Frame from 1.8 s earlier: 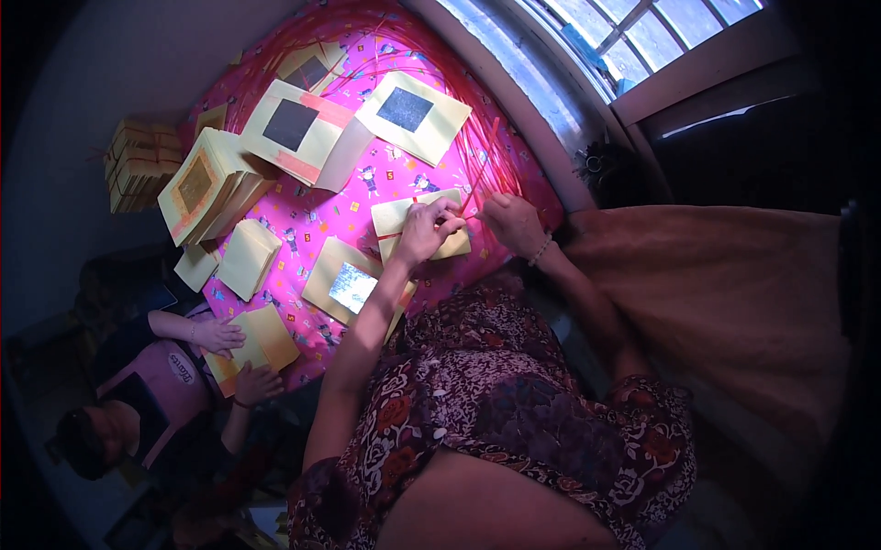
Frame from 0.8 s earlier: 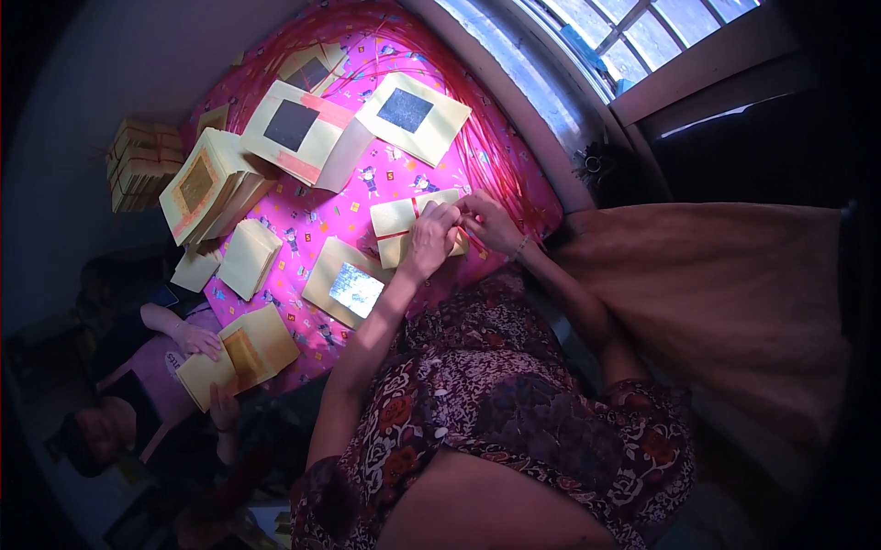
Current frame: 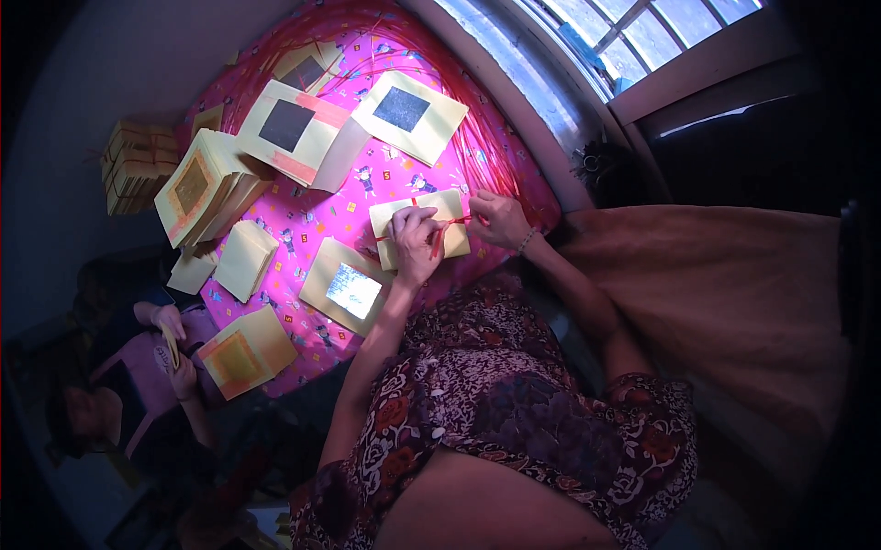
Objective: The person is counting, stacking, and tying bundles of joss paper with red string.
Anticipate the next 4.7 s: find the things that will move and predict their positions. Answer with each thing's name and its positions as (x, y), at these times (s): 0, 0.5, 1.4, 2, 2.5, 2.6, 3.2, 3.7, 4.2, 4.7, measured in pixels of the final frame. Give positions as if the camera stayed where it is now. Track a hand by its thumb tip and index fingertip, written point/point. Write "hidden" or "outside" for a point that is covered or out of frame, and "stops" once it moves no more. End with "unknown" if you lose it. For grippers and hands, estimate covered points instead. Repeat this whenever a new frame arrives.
tied bundle of yellow joss paper: (420, 228) (414, 231) (413, 203) (420, 206) stops
red tying string: (446, 224) (425, 230) (411, 203) (417, 206) stops
left hand: (445, 228)/(440, 224) (374, 231)/(346, 211) (392, 227)/(365, 202) (372, 188)/(361, 194) (386, 191)/(378, 194) (366, 198)/(372, 200) (393, 206)/(384, 203) (358, 200)/(394, 193) (355, 196)/(385, 188) (361, 205)/(385, 201)
right hand: (473, 221)/(479, 213) (469, 210)/(469, 197) (472, 182)/(456, 173) (461, 154)/(467, 148) (452, 159)/(458, 154) (458, 165)/(464, 155) (449, 195)/(465, 179) (474, 167)/(460, 172) (470, 166)/(464, 162) (468, 183)/(464, 190)

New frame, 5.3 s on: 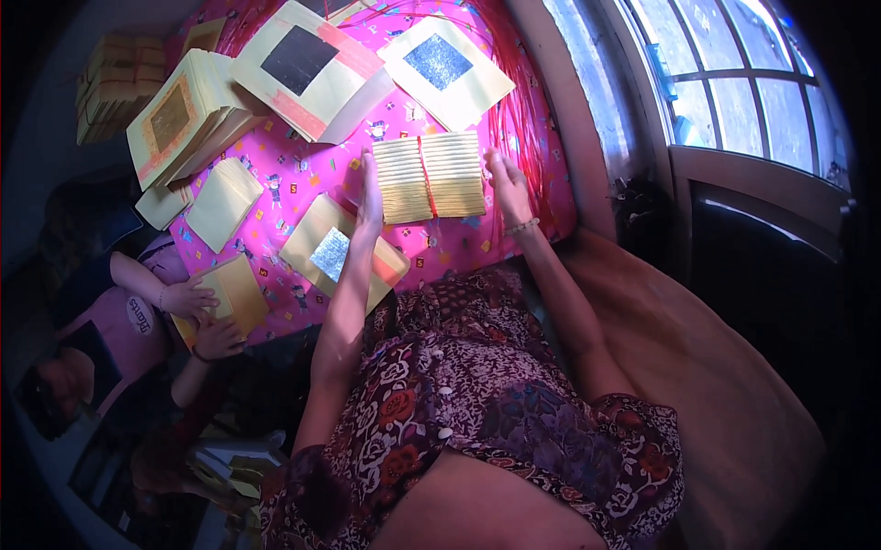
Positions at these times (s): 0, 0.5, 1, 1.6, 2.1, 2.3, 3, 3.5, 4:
tied bundle of yellow joss paper: (428, 177) (429, 174) (442, 167) (387, 174) (303, 34) outside outside (254, 13) (242, 24)
red tying string: (427, 177) (429, 174) (442, 167) (368, 191) (274, 78) outside outside (249, 1) (242, 25)
left hand: (369, 156)/(387, 151) (392, 151)/(381, 133) (390, 147)/(395, 147) (362, 196)/(380, 174) (260, 101)/(308, 65) (245, 12)/(265, 5) (235, 6)/(251, 13) (209, 42)/(245, 39) (239, 77)/(220, 75)
right hand: (496, 153)/(488, 147) (470, 137)/(464, 126) (501, 141)/(491, 144) (461, 174)/(450, 126) (377, 64)/(375, 25) outside outside (263, 10)/(276, 4) outside

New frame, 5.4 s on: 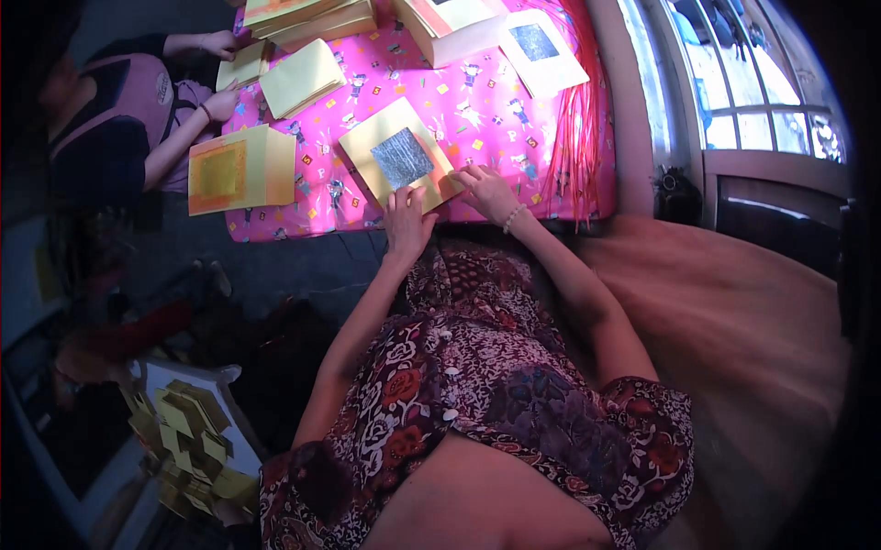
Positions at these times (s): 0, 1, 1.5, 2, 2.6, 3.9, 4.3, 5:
left hand: (432, 215)/(422, 188) (431, 206)/(420, 194) (430, 210)/(422, 196) (430, 210)/(422, 196) (429, 206)/(420, 195) (376, 174)/(361, 168) stops
right hand: (465, 199)/(459, 175) (456, 190)/(457, 182) (458, 197)/(445, 168) (459, 194)/(455, 176) (452, 191)/(446, 172) (426, 139)/(437, 138) (425, 136)/(440, 138) (428, 133)/(444, 134)

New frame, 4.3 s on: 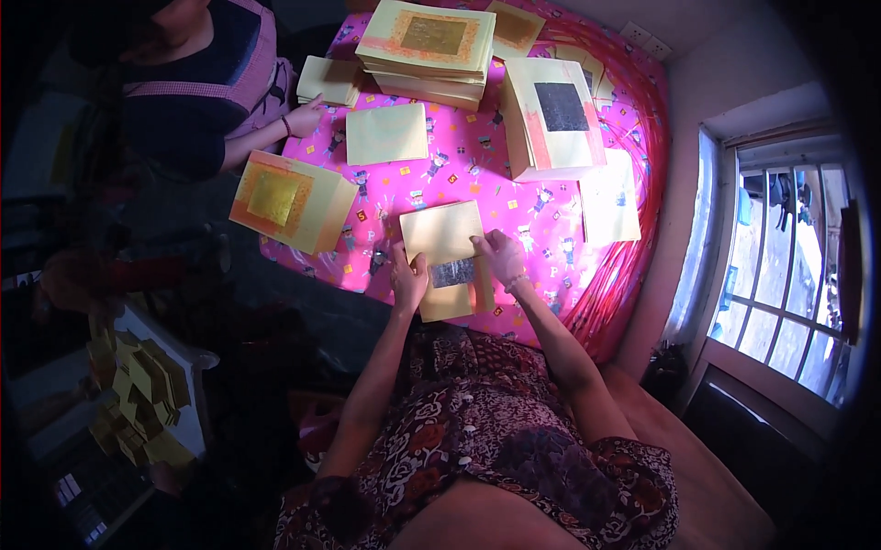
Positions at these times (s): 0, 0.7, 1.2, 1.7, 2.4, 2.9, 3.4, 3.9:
left hand: (422, 254)/(407, 244) (424, 253)/(406, 240) (432, 253)/(424, 247) (450, 253)/(429, 244) (451, 254)/(426, 246) (440, 254)/(418, 244) (420, 247)/(406, 253) (424, 241)/(420, 233)
right hand: (475, 239)/(485, 245) (478, 237)/(490, 242) (477, 234)/(492, 235) (477, 239)/(483, 236) (466, 255)/(469, 250) (462, 256)/(469, 247) (468, 256)/(467, 244) (484, 236)/(487, 228)

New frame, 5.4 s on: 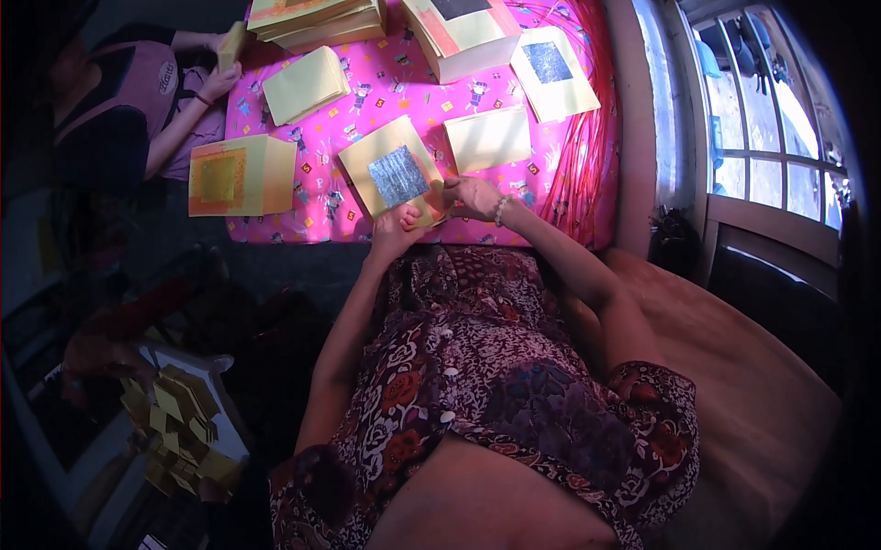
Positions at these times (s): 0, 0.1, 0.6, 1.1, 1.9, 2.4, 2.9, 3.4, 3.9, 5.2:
folded yellow joss paper packet: hidden hidden hidden hidden hidden (408, 211) (386, 158) stops
left hand: (429, 229)/(415, 216) (427, 228)/(416, 216) (424, 228)/(417, 217) (425, 228)/(418, 218) (426, 229)/(417, 218) (391, 229)/(388, 204) (372, 187)/(367, 180) (372, 183)/(358, 174) (372, 184)/(353, 179) (373, 181)/(345, 180)
right hand: (450, 215)/(448, 205) (449, 214)/(450, 205) (446, 210)/(451, 205) (445, 211)/(452, 205) (444, 210)/(451, 203) (441, 196)/(445, 194) (428, 174)/(430, 156) (427, 170)/(442, 167) stops

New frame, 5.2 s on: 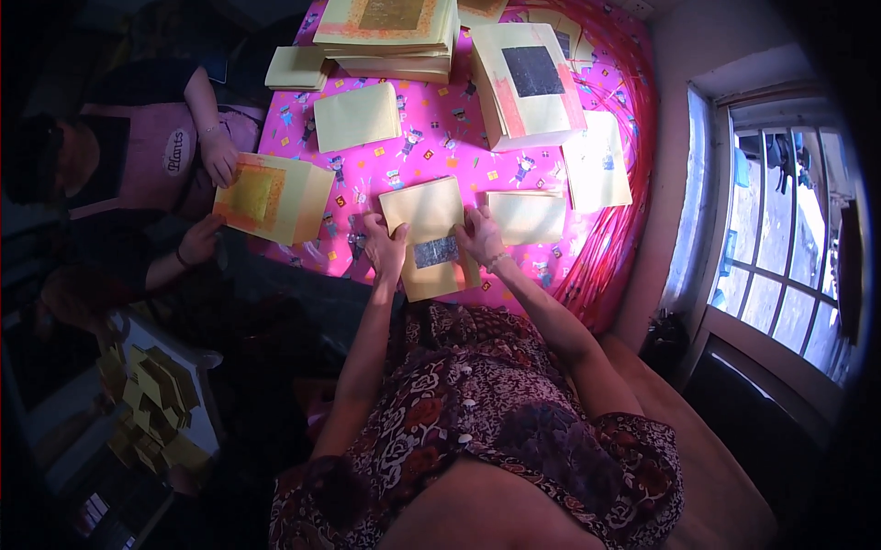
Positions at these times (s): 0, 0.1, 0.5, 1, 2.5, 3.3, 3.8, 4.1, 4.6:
folded yellow joss paper packet: (423, 210) (421, 209) (422, 204) (425, 206) (424, 206) (421, 199) (459, 186) (617, 184) (574, 213)
left hand: (405, 225)/(380, 219) (405, 224)/(380, 216) (423, 230)/(411, 220) (432, 231)/(416, 216) (403, 240)/(393, 224) (388, 219)/(383, 218) (415, 214)/(418, 200) (485, 290)/(486, 283) (492, 240)/(508, 222)
right hand: (458, 227)/(469, 223) (458, 226)/(469, 221) (460, 221)/(468, 217) (463, 223)/(469, 216) (443, 231)/(455, 216) (439, 226)/(441, 218) (500, 193)/(512, 166) (628, 215)/(630, 191) (592, 236)/(594, 216)

